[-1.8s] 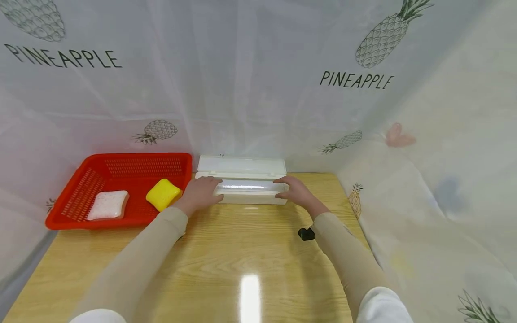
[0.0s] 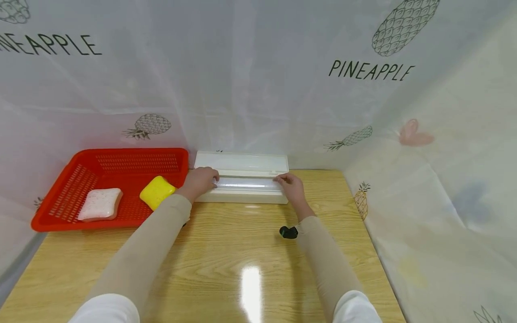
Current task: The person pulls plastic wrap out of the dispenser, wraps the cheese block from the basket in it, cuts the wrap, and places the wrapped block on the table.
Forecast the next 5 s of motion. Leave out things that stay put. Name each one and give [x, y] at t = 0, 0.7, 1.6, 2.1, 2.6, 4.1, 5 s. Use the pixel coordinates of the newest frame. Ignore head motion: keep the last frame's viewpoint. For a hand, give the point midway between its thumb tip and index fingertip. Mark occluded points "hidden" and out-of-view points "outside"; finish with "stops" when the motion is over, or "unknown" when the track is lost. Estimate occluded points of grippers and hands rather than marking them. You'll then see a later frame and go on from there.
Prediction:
clear plastic wrap sheet: [245, 184] [244, 182] [242, 180] [240, 173] [243, 160] [237, 189] [236, 243]
left hand: [215, 185] [207, 184] [203, 178] [197, 164] [195, 136] [163, 178] [145, 284]
right hand: [277, 179] [278, 180] [280, 173] [286, 158] [298, 130] [325, 173] [323, 268]

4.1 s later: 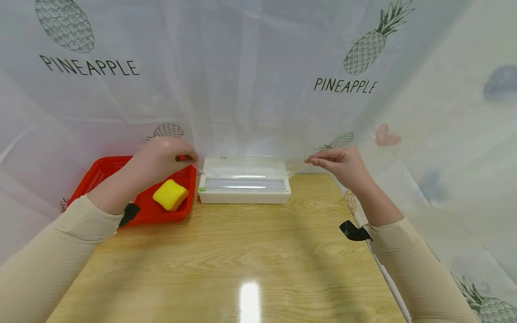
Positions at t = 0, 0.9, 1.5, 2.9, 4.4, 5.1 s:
clear plastic wrap sheet: [248, 172] [248, 209] [244, 231] [244, 240] stops
left hand: [193, 165] [187, 234] [196, 297] [197, 304] [181, 192] [179, 193]
right hand: [313, 160] [314, 231] [302, 281] [290, 289] [246, 232] [248, 239]

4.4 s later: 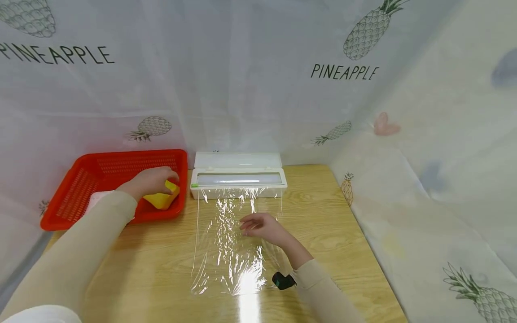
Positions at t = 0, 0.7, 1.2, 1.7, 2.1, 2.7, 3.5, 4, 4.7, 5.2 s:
yellow cheese block: [162, 195] [164, 195] [156, 187] [172, 181] [208, 201] [230, 232] [242, 249] stops
left hand: [172, 191] [171, 191] [159, 186] [171, 180] [203, 198] [219, 228] [230, 252] [229, 253] [228, 256] [212, 277]
right hand: [242, 230] [245, 237] [242, 229] [238, 230] [240, 234] [243, 258] [253, 254] [251, 255] [256, 256] [279, 271]

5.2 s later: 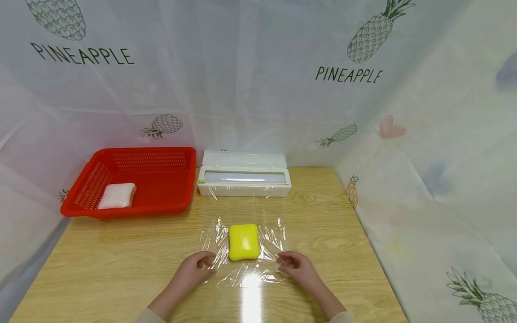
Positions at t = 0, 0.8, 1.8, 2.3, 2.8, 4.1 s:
left hand: [215, 268] [199, 292] [198, 286] [198, 264] [202, 250] [207, 247]
right hand: [280, 266] [289, 286] [295, 275] [294, 253] [291, 241] [286, 243]

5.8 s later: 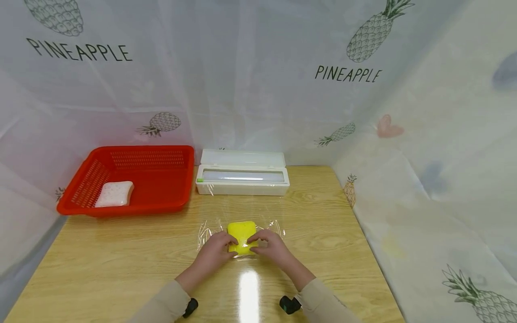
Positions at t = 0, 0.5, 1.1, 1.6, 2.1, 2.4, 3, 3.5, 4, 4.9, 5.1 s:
yellow cheese block: [242, 238] [242, 237] [242, 235] [243, 229] [242, 220] [242, 217] [241, 211] [240, 212] [240, 211] [241, 205] [241, 204]
clear plastic wrap sheet: [242, 227] [242, 227] [242, 225] [243, 218] [242, 212] [242, 211] [241, 208] [241, 208] [241, 209] [241, 203] [241, 203]
left hand: [237, 254] [238, 256] [239, 251] [240, 240] [237, 226] [237, 222] [238, 214] [236, 204] [216, 214] [217, 205] [216, 208]
right hand: [249, 250] [243, 257] [244, 249] [246, 233] [246, 224] [248, 223] [247, 214] [245, 209] [246, 207] [247, 196] [251, 194]

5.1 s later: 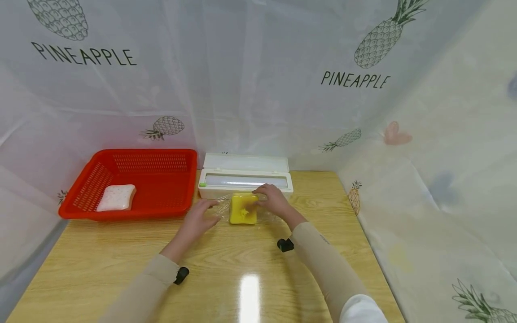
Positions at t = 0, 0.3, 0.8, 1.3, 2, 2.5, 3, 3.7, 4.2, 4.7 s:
left hand: [218, 214] [214, 224] [214, 223] [217, 221] [211, 213] [210, 212] [203, 209] [212, 203] [215, 211] [210, 215]
right hand: [254, 200] [272, 197] [281, 218] [279, 220] [280, 218] [280, 217] [291, 207] [284, 203] [276, 212] [280, 216]

